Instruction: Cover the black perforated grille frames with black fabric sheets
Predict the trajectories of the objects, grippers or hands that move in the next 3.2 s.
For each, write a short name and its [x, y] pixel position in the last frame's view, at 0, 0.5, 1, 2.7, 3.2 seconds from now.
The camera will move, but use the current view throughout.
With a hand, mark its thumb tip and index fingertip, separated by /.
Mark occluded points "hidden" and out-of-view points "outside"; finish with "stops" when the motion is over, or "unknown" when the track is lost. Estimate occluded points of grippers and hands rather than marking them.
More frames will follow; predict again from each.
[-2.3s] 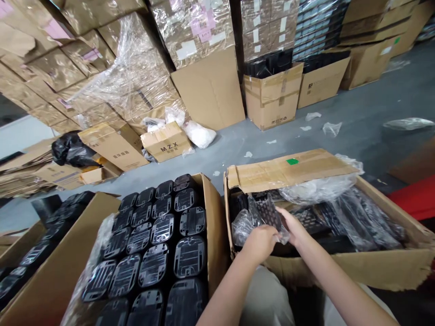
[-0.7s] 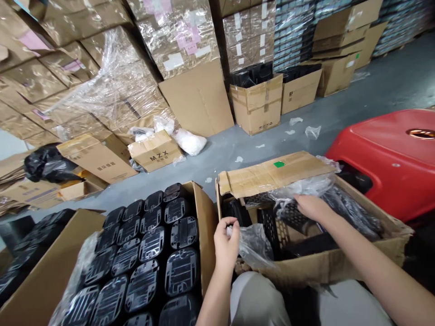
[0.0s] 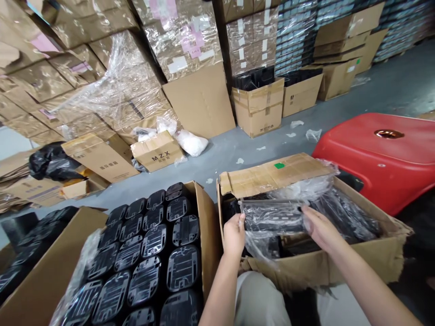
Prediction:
clear plastic bag: [257, 246] [254, 248] [233, 233] hidden hidden
clear plastic wrapping sleeve: [272, 217] [281, 221] [232, 205] [299, 190] [303, 189]
left hand: [244, 215]/[248, 225] [250, 220]/[249, 229] [205, 202]/[207, 201] [251, 232]/[232, 217] [249, 232]/[236, 222]
right hand: [301, 210]/[298, 210] [305, 212]/[303, 217] [293, 224]/[285, 211] [302, 172]/[299, 173] [262, 211]/[260, 208]

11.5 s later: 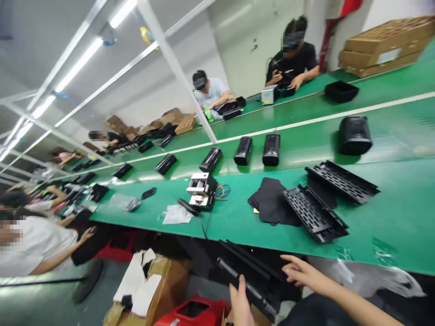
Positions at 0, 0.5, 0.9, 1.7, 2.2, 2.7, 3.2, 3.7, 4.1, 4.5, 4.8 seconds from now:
black perforated grille frame: hidden [294, 242] [307, 248] [323, 232] stops
black perforated grille frame: [343, 182] [343, 182] [343, 182] [343, 182] [340, 180] [337, 178] [365, 175] stops
black perforated grille frame: [315, 214] [318, 196] [319, 183] [315, 166] [305, 163] stops
black fabric sheet: [321, 190] [321, 190] [321, 190] [321, 190] [321, 190] [321, 190] [316, 156] [332, 185] [304, 193] [322, 201] [326, 201]
right hand: [288, 271]/[280, 259] [331, 216]/[330, 219] [332, 205]/[332, 211] [326, 203]/[322, 194] [363, 188]/[367, 194] [362, 180]/[361, 183] [390, 168]/[392, 164] [339, 160]/[331, 159] [350, 180]/[341, 177] [354, 182]/[345, 181] [365, 177]/[358, 178]

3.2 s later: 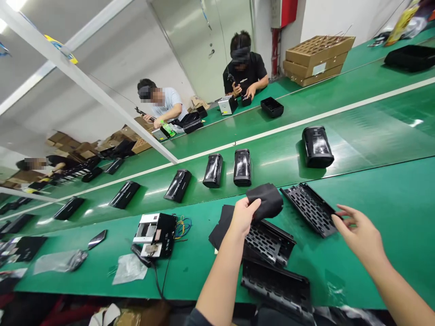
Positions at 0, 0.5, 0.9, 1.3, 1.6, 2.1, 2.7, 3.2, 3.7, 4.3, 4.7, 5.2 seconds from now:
black fabric sheet: [265, 201] [272, 269] [241, 288] [263, 294] [266, 296] [240, 299] [268, 267] [311, 217] [306, 235] [299, 259] [282, 299] [278, 285]
left hand: [263, 201]/[263, 198] [252, 319]/[257, 274] [195, 314]/[198, 295] [215, 313]/[223, 290] [222, 321]/[228, 291] [233, 313]/[241, 292] [263, 275]/[267, 261] [259, 207]/[261, 203] [273, 201]/[264, 186] [276, 267]/[274, 251] [246, 284]/[246, 278] [253, 273]/[251, 273]
right hand: [332, 217]/[334, 207] [270, 252]/[267, 238] [276, 310]/[272, 285] [286, 292]/[282, 272] [295, 293]/[293, 274] [278, 324]/[276, 307] [282, 273]/[281, 279] [378, 236]/[374, 238] unknown

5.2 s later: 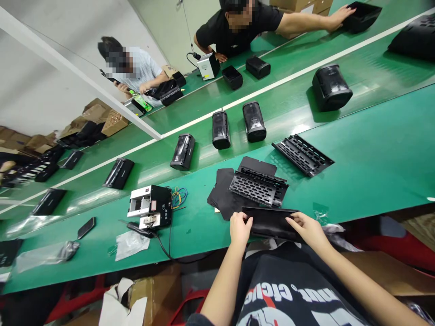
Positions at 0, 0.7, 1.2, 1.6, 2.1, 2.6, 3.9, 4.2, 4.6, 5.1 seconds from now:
black perforated grille frame: [273, 226] [275, 225] [292, 216] [303, 218] [309, 217] [308, 213] [345, 145] stops
black perforated grille frame: [258, 187] [258, 187] [258, 187] [258, 187] [258, 187] [258, 187] [258, 187] [260, 177] [260, 181] [261, 183]
black fabric sheet: [272, 224] [274, 225] [287, 218] [297, 221] [302, 220] [302, 217] [345, 146] stops
left hand: [250, 219]/[247, 220] [252, 217]/[249, 222] [253, 212]/[251, 214] [257, 220]/[253, 203] [259, 224]/[253, 201] [256, 215]/[254, 197] [225, 181]/[226, 182] [231, 180]/[229, 181] [237, 176]/[235, 181] [242, 166]/[241, 163]
right hand: [288, 220]/[291, 221] [290, 209]/[291, 209] [309, 195]/[307, 184] [325, 192]/[321, 181] [335, 182]/[330, 172] [333, 179]/[327, 170] [365, 162]/[382, 159] [317, 177]/[318, 172] [277, 186]/[284, 179] [285, 179]/[289, 170]

